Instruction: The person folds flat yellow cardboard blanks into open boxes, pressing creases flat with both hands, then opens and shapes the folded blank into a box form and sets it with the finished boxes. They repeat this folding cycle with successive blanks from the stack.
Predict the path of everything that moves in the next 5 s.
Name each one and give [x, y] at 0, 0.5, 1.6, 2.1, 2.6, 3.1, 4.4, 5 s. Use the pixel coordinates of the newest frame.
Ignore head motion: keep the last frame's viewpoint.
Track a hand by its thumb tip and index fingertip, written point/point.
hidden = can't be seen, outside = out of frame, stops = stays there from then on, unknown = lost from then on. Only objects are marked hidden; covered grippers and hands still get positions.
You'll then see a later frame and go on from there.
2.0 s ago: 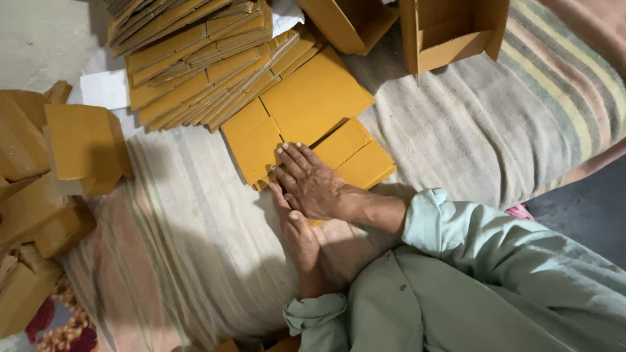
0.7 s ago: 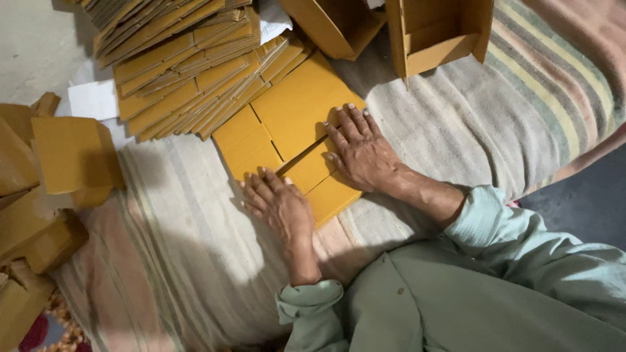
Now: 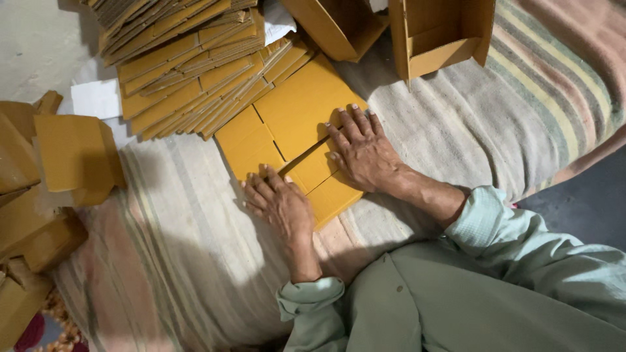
folded yellow cardboard blank: [323, 176] [327, 174] [336, 179] [336, 180] [337, 178] [337, 180] stops
left hand: [290, 179]/[264, 165] [332, 161]/[310, 146] [311, 173]/[299, 177] [306, 177]/[297, 174] [311, 173]/[298, 176] [310, 177]/[294, 171] [304, 182]/[293, 170] [304, 182]/[293, 169]
right hand: [334, 155]/[332, 123] [334, 159]/[336, 126] [349, 148]/[349, 119] [307, 179]/[306, 148] [350, 148]/[348, 117] [317, 178]/[311, 145] [317, 181]/[311, 149] [324, 176]/[315, 145]

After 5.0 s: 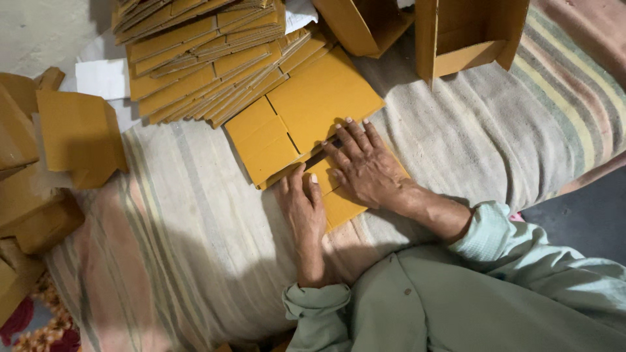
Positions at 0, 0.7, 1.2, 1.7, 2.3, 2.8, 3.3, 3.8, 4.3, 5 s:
right hand: [333, 173]/[326, 141] [342, 171]/[336, 139] [343, 178]/[338, 143] [342, 176]/[339, 142] [340, 175]/[335, 141] [338, 176]/[334, 142] [338, 178]/[335, 143] [343, 172]/[339, 139] [344, 166]/[342, 132] [349, 165]/[345, 134]

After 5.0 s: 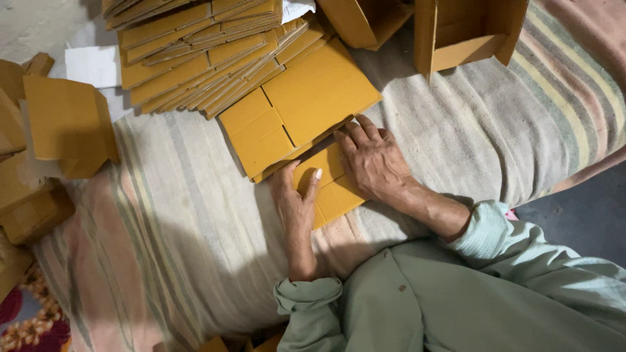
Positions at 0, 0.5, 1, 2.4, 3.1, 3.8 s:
left hand: [316, 172]/[298, 162] [299, 169]/[296, 159] [311, 169]/[296, 161] [331, 184]/[301, 163] [322, 186]/[297, 162] [314, 191]/[290, 167]
right hand: [344, 159]/[341, 128] [347, 162]/[343, 130] [331, 168]/[342, 128] [340, 181]/[339, 143] [347, 172]/[339, 137] [353, 166]/[348, 131]

